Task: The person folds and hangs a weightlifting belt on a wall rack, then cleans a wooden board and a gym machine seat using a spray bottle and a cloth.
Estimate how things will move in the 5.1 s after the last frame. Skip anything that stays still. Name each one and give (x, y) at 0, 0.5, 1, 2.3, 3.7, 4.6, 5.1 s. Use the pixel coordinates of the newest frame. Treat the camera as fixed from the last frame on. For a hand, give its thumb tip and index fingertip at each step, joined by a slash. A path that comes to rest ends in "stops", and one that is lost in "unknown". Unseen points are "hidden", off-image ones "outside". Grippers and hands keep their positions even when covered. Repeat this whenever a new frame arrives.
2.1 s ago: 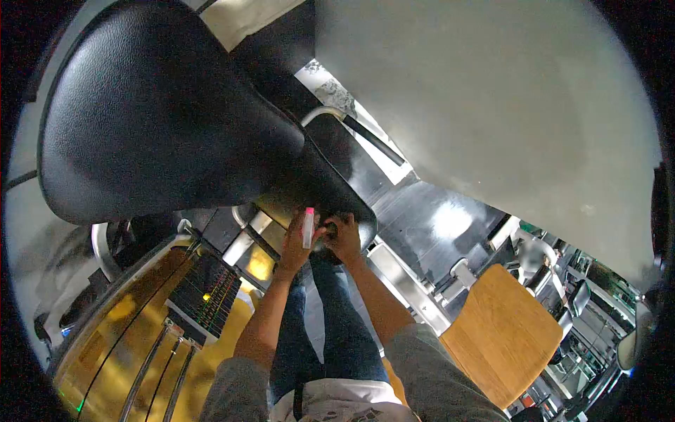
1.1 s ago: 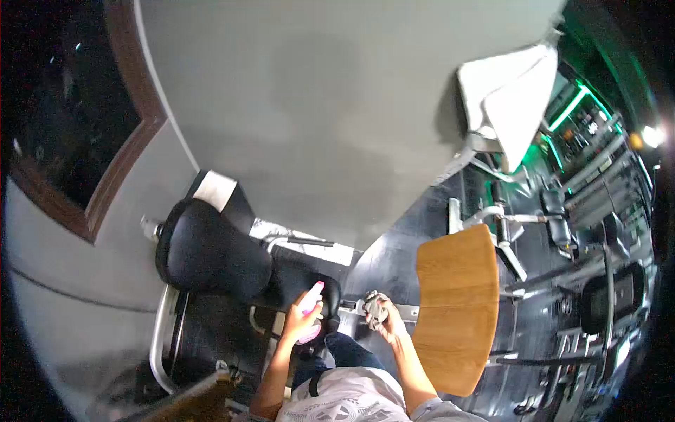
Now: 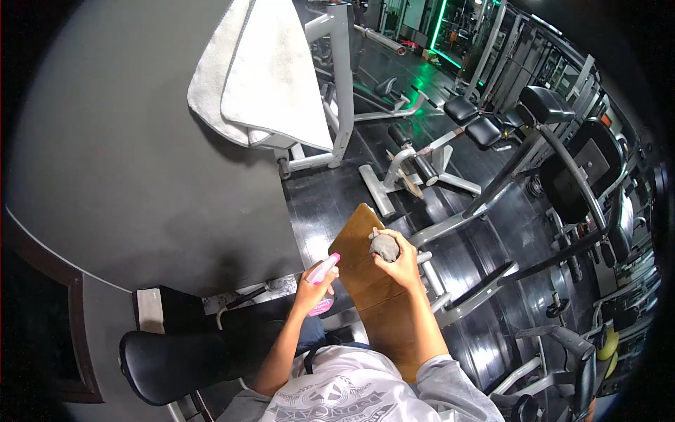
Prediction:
clear spray bottle with pink nozzle: (322, 284) (325, 260) (329, 235) (311, 220) (314, 214) (319, 222) (315, 235)
bunched grey cloth: (384, 247) (390, 242) (393, 239) (353, 226) (355, 224) (369, 237) (361, 220)
left hand: (334, 269)/(337, 263) (340, 241)/(340, 241) (347, 221)/(348, 222) (331, 213)/(332, 216) (334, 208)/(334, 213) (336, 212)/(341, 213) (330, 220)/(333, 219)
right hand: (376, 253)/(382, 230) (382, 242)/(389, 223) (385, 237)/(394, 224) (347, 229)/(365, 219) (353, 229)/(364, 216) (371, 246)/(374, 225) (366, 229)/(365, 210)

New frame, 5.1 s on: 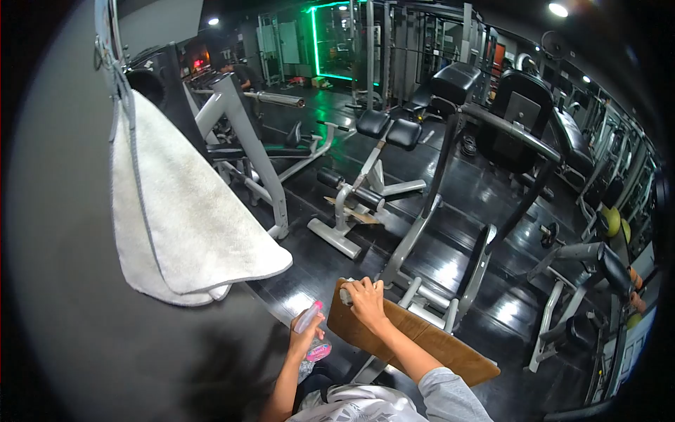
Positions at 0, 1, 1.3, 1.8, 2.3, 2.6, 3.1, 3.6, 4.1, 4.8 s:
clear spray bottle with pink nozzle: (314, 332) (301, 325) (310, 322) (315, 324) (305, 324) (313, 322) (336, 311) (357, 304) (358, 305) (392, 319)
bunched grey cloth: (346, 294) (358, 296) (354, 299) (380, 315) (359, 305) (388, 326) (365, 307) (395, 322) (410, 337) (430, 346)
left hand: (320, 313)/(321, 310) (312, 306)/(314, 304) (324, 303)/(325, 302) (329, 308)/(331, 307) (318, 308)/(322, 307) (329, 307)/(333, 309) (353, 299)/(354, 301) (376, 294)/(372, 301) (375, 300)/(373, 301) (409, 321)/(408, 318)
right hand: (355, 299)/(345, 285) (364, 298)/(360, 284) (364, 301)/(357, 288) (382, 315)/(383, 304) (363, 305)/(363, 293) (387, 327)/(392, 316) (365, 314)/(371, 298) (394, 318)/(405, 312) (408, 337)/(419, 327) (426, 348)/(441, 336)

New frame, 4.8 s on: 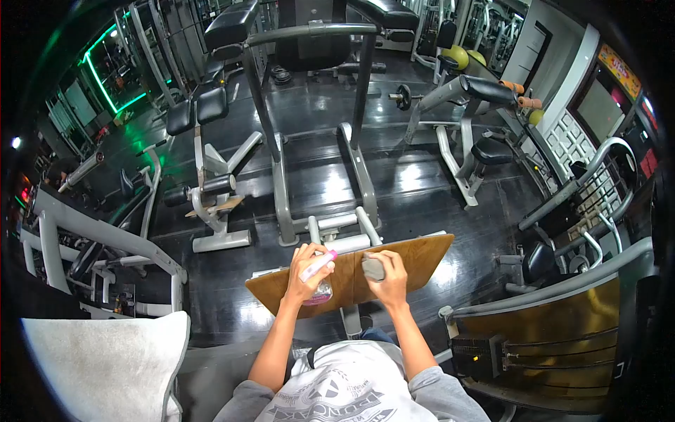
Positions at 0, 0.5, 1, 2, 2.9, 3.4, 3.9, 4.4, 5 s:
clear spray bottle with pink nozzle: (317, 277) (315, 277) (317, 275) (325, 273) (336, 270) (354, 267) (385, 254) (387, 256) (382, 259)
bunched grey cloth: (372, 268) (341, 280) (379, 267) (379, 265) (373, 267) (421, 255) (417, 260) (413, 260) (434, 247)
left hand: (333, 267)/(330, 264) (328, 262)/(324, 267) (329, 262)/(325, 268) (335, 256)/(328, 262) (347, 257)/(339, 262) (369, 259)/(361, 255) (399, 244)/(394, 247) (402, 248)/(392, 246) (392, 251)/(388, 248)
right hand: (371, 271)/(373, 253) (344, 279)/(337, 264) (375, 267)/(378, 251) (376, 263)/(377, 251) (374, 269)/(372, 253) (414, 256)/(421, 241) (413, 262)/(417, 248) (409, 264)/(413, 245) (428, 250)/(434, 233)

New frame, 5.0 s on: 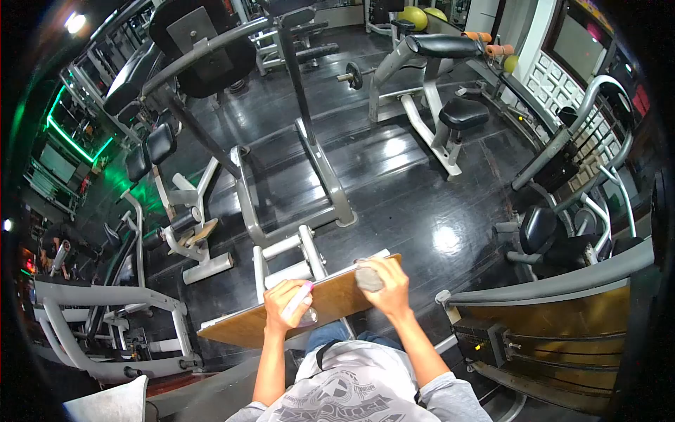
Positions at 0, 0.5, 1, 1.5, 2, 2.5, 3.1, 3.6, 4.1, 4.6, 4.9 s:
clear spray bottle with pink nozzle: (301, 306) (301, 306) (308, 305) (308, 303) (310, 304) (322, 306) (358, 310) (331, 316) (315, 318) stops
bunched grey cloth: (368, 277) (381, 282) (360, 288) (396, 269) (393, 283) (397, 277) (409, 296) (389, 274) (397, 280) (384, 288) (389, 277)
left hand: (311, 296)/(308, 291) (312, 296)/(308, 290) (321, 297)/(314, 290) (321, 297)/(315, 289) (322, 296)/(315, 290) (334, 298)/(329, 291) (377, 291)/(368, 296) (348, 303)/(342, 305) (335, 305)/(330, 306) stops
right hand: (363, 280)/(364, 262) (381, 284)/(378, 268) (357, 289)/(356, 274) (387, 268)/(397, 253) (387, 279)/(398, 269) (391, 272)/(404, 263) (408, 289)/(414, 282) (387, 266)/(398, 260) (396, 270)/(402, 267) (381, 281)/(390, 277) (384, 270)/(396, 265)

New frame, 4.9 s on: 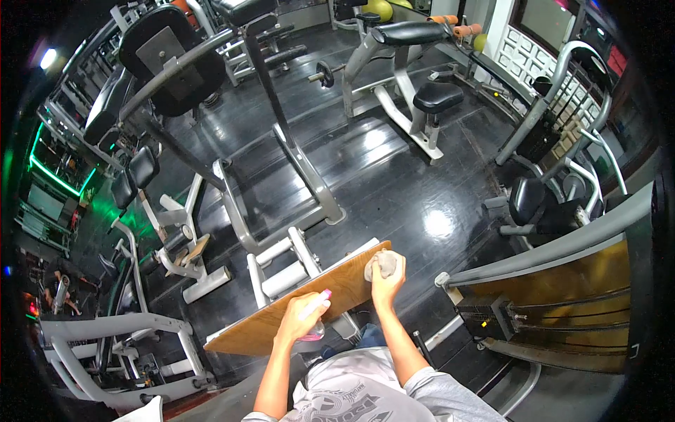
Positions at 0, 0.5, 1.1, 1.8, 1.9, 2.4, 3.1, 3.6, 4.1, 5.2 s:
clear spray bottle with pink nozzle: (312, 316) (309, 329) (298, 343) (259, 367) (257, 368) (252, 372) (251, 374) (244, 376) (241, 379) (227, 376)
bunched grey cloth: (382, 265) (378, 273) (337, 299) (308, 312) (319, 308) (301, 310) (280, 327) (300, 312) (284, 326) (261, 346)
left hand: (328, 302)/(324, 303) (315, 315)/(318, 314) (298, 329)/(305, 327) (255, 355)/(264, 350) (254, 358)/(263, 352) (250, 362)/(259, 357) (247, 361)/(256, 357) (239, 364)/(247, 361) (235, 367)/(243, 362) (218, 361)/(226, 357)
right hand: (376, 259)/(387, 252) (367, 273)/(376, 262) (332, 300)/(335, 287) (305, 308)/(312, 299) (313, 306)/(319, 296) (293, 308)/(299, 298) (275, 328)/(275, 317) (292, 307)/(299, 298) (279, 326)/(276, 315) (267, 347)/(252, 337)

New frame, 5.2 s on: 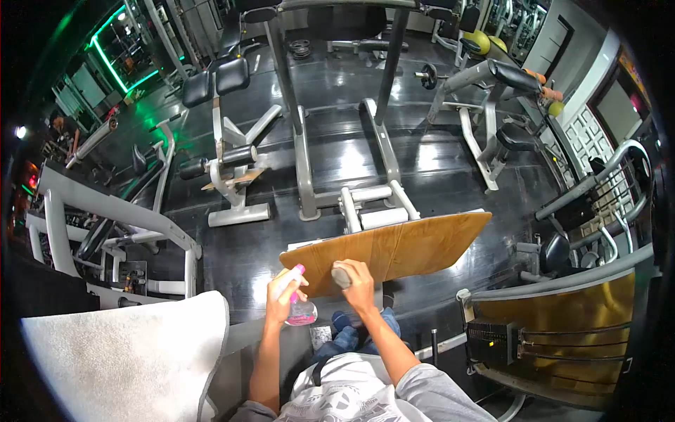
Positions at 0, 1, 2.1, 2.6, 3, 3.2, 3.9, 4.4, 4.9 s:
clear spray bottle with pink nozzle: (296, 296) (291, 319) (276, 313) (278, 313) (281, 315) (282, 317) (293, 319) (296, 317) (289, 314)
bunched grey cloth: (341, 276) (330, 277) (301, 286) (288, 279) (317, 286) (321, 274) (343, 276) (355, 279) (330, 286)
left hand: (296, 275)/(304, 273) (286, 299)/(295, 303) (271, 295)/(280, 298) (273, 296)/(282, 298) (277, 297)/(287, 301) (279, 298)/(289, 303) (292, 301)/(299, 302) (296, 299)/(305, 302) (288, 296)/(295, 298)
right hand: (343, 280)/(338, 262) (330, 279)/(326, 265) (307, 287)/(298, 276) (292, 279)/(284, 268) (319, 288)/(313, 277) (321, 276)/(319, 263) (343, 277)/(342, 265) (354, 280)/(354, 268) (333, 290)/(328, 278)

